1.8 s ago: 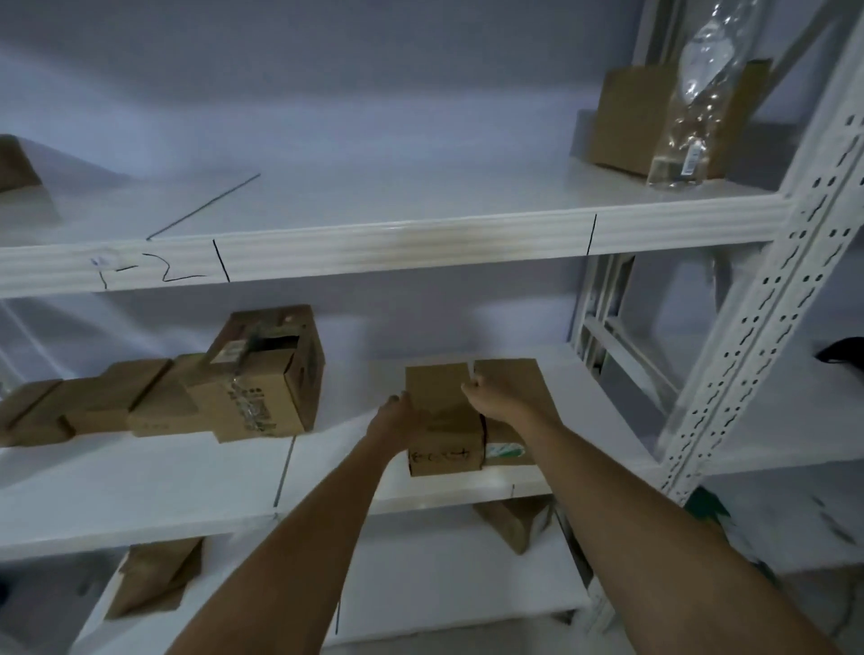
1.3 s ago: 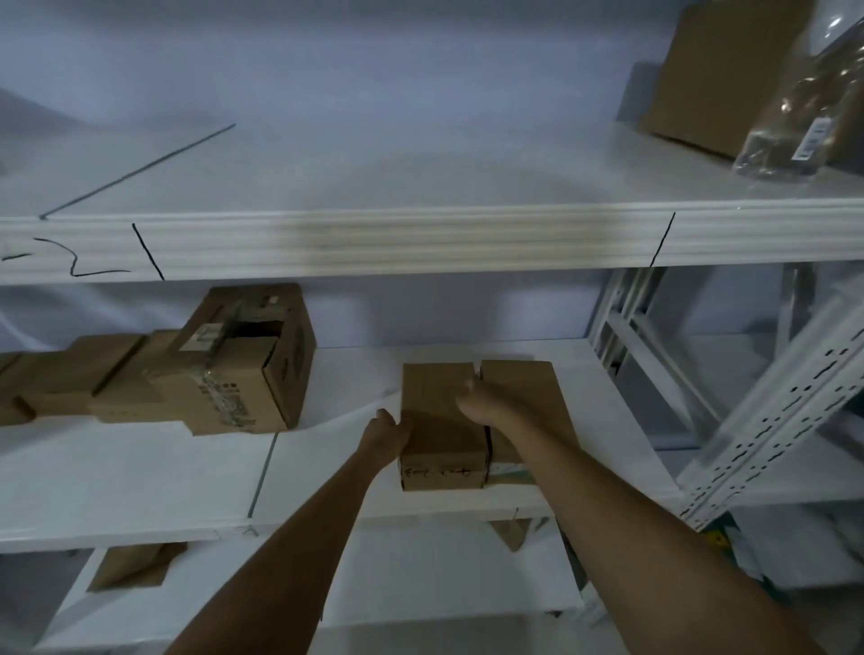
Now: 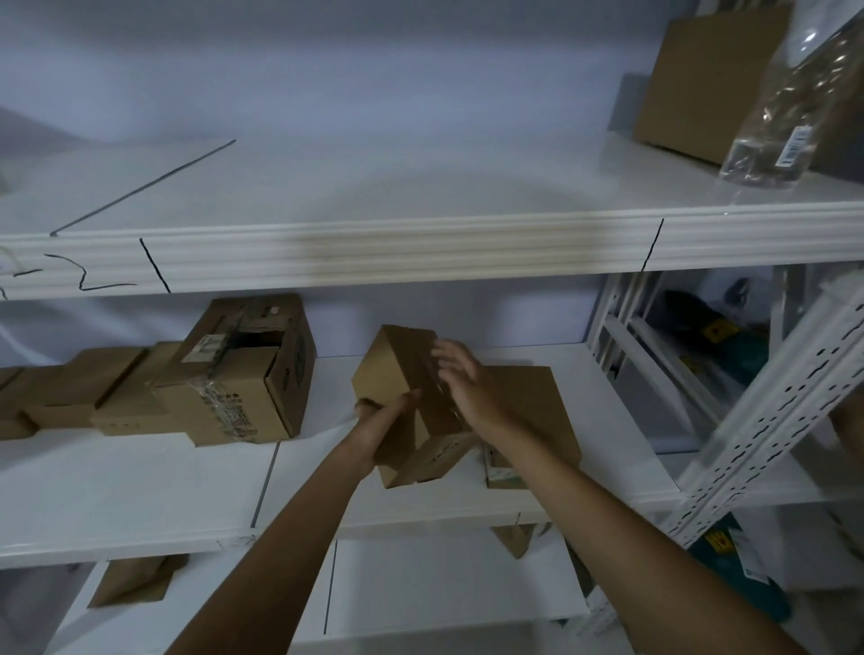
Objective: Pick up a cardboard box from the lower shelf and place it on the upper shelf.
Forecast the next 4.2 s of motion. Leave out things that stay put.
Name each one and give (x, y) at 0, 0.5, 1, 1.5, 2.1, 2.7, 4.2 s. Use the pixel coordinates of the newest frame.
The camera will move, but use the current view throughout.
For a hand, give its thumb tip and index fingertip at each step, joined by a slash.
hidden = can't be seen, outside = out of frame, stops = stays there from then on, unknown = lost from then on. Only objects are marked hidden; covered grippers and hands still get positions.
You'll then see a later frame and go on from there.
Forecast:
cardboard box with white shipping label: (412, 404) (435, 416) (442, 401) (432, 406) (436, 405) (434, 429) outside
left hand: (420, 388)/(385, 399) (409, 403)/(438, 409) (394, 380)/(409, 396) (419, 422)/(408, 395) (420, 424)/(407, 393) (403, 430)/(403, 420) outside
right hand: (441, 367)/(430, 345) (470, 386)/(469, 413) (458, 382)/(457, 401) (469, 394)/(470, 382) (476, 394)/(478, 379) (475, 420)/(471, 404) outside

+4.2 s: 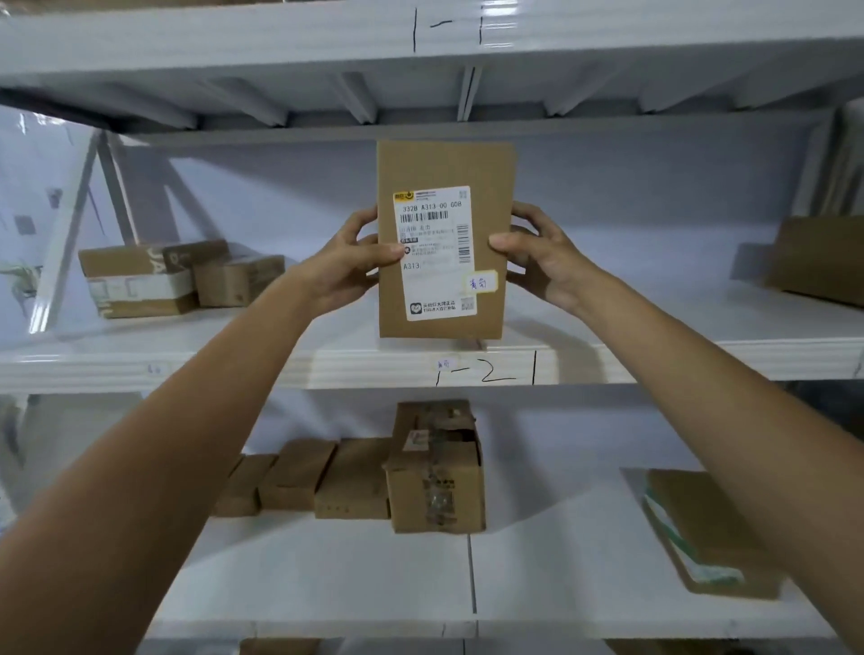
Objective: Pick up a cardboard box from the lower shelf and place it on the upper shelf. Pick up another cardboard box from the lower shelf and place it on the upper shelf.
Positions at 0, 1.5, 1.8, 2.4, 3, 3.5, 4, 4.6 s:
cardboard box with white shipping label: (443, 239) (630, 311) stops
cardboard box with green-white tape and label: (707, 533) (707, 533) (707, 533) (707, 533) (707, 533) (705, 530) (735, 522) (800, 546)
left hand: (411, 263)/(398, 220) (359, 224)/(353, 197) (586, 318)/(585, 285) (798, 482)/(772, 464) (707, 538)/(701, 540) (707, 530)/(691, 555) (727, 521)/(729, 541) (822, 581)/(837, 595)
right hand: (489, 247)/(495, 214) (556, 262)/(563, 261) (688, 321)/(688, 322) outside (807, 521)/(808, 519) (746, 531)/(752, 528) (813, 516)/(795, 516) (863, 515)/(798, 523)

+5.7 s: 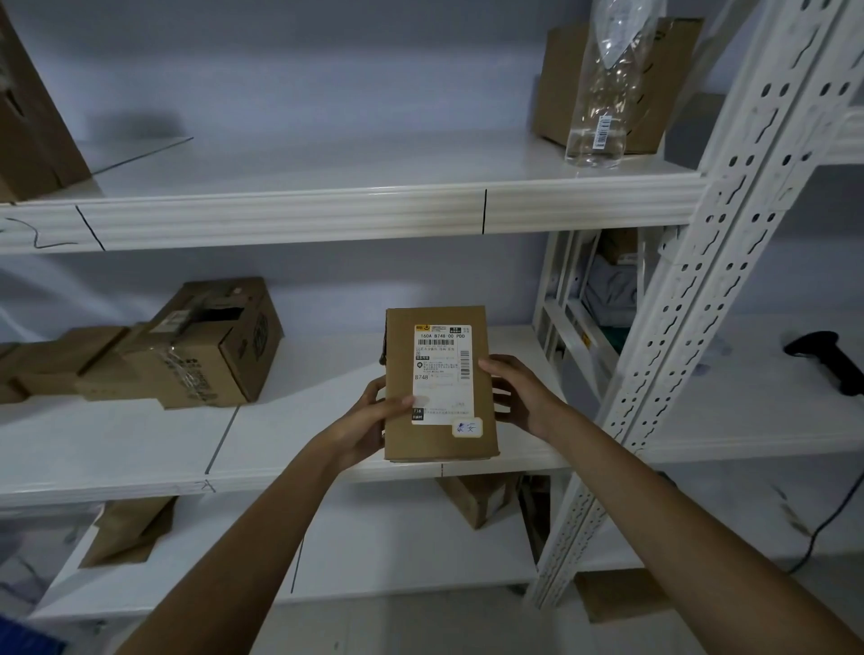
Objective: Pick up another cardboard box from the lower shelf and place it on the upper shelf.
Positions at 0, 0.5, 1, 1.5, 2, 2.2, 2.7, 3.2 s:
cardboard box with green-white tape and label: (439, 384) (386, 393) (25, 467) outside outside outside outside outside
left hand: (421, 407)/(408, 381) (367, 425)/(358, 394) outside outside outside outside outside outside
right hand: (475, 363)/(478, 363) (426, 369)/(431, 360) (37, 441)/(84, 430) outside outside outside outside outside

